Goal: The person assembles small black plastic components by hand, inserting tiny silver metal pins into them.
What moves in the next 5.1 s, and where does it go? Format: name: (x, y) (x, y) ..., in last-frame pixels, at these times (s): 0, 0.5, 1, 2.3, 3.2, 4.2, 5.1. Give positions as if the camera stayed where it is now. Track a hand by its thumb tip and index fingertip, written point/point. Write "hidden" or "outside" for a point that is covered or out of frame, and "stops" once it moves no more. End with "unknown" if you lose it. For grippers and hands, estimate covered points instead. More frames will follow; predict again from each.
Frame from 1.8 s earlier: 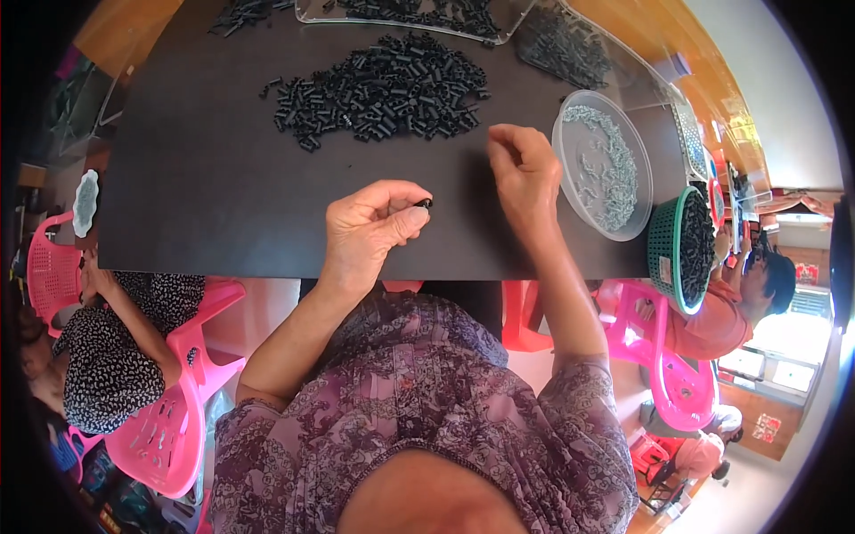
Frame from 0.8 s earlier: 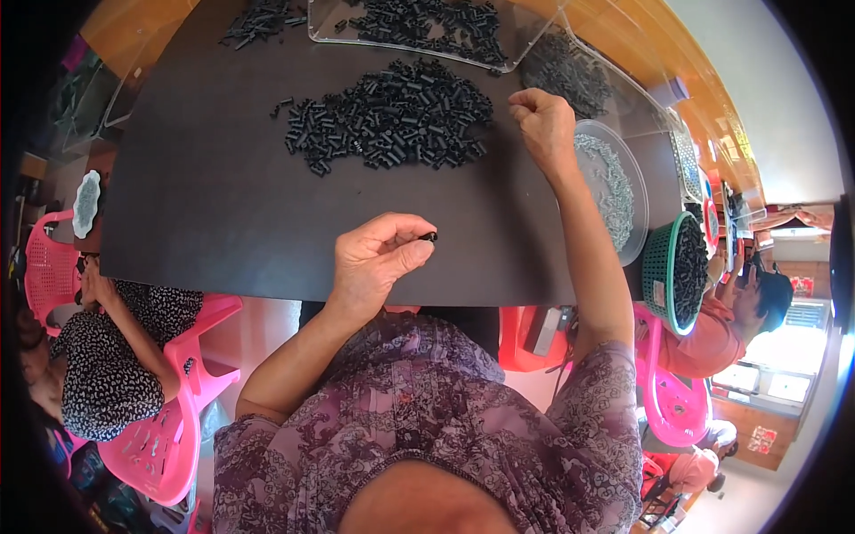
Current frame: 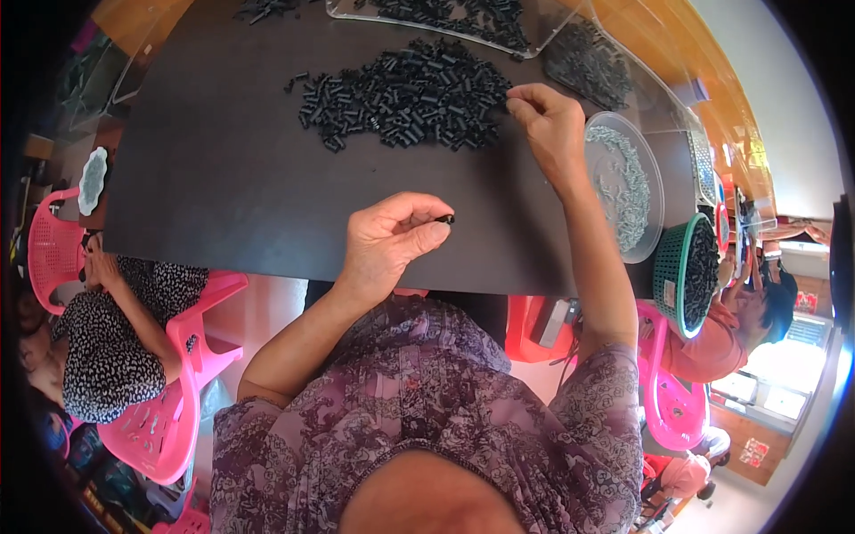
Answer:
small black plastic insert: hidden hidden hidden (456, 200) (456, 218) hidden hidden
left hand: (445, 228)/(447, 210) (444, 233)/(446, 216) (442, 234)/(444, 215) (440, 220)/(442, 206) (438, 219)/(448, 219) (433, 210)/(440, 213) (426, 218)/(442, 232)
right hand: (516, 102)/(513, 97) (464, 151)/(467, 140) (447, 144)/(457, 146) (465, 202)/(466, 183) (467, 218)/(464, 208) (444, 239)/(452, 198) (439, 233)/(445, 207)

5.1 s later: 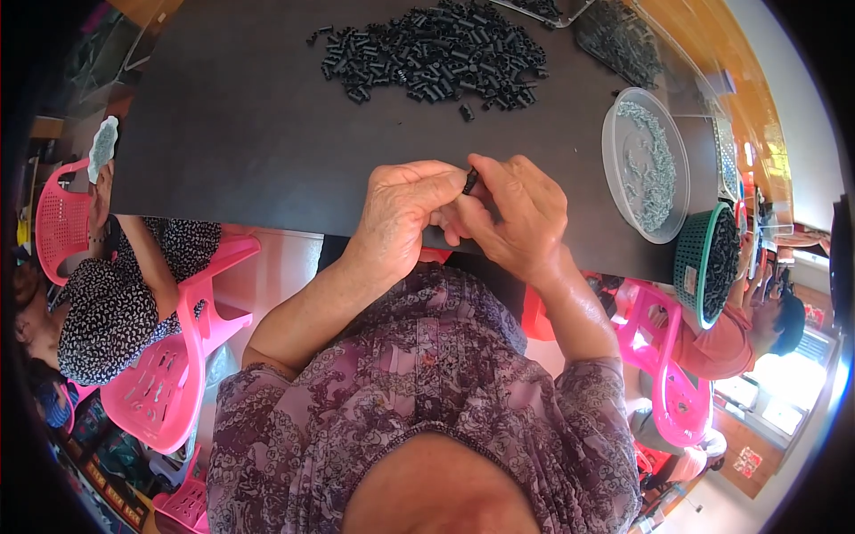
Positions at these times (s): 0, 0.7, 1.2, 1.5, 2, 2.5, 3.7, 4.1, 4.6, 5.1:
black plastic cylindrical component: (470, 182) (477, 183) (702, 41) (680, 22) hidden hidden hidden hidden hidden hidden
black plastic cylindrical component: (466, 112) (466, 112) (471, 126) (474, 136) (479, 152) (485, 164) (489, 183) (481, 181) stops
tiny silver metal pin: hidden hidden hidden hidden hidden hidden hidden hidden (604, 159) (602, 131)
left hand: (457, 173)/(473, 190) (464, 175)/(478, 193) (481, 136)/(478, 125) (462, 135)/(463, 131) (476, 162)/(482, 129) (474, 152)/(480, 146) (482, 187)/(482, 174) (478, 186)/(477, 174) stops
right hand: (469, 191)/(479, 162) (474, 195)/(487, 171) (693, 39)/(706, 26) (677, 17)/(679, 15) (541, 139)/(540, 121) (498, 184)/(510, 162) (637, 174)/(636, 178) (641, 174)/(639, 169) (613, 165)/(615, 162) (608, 143)/(608, 142)

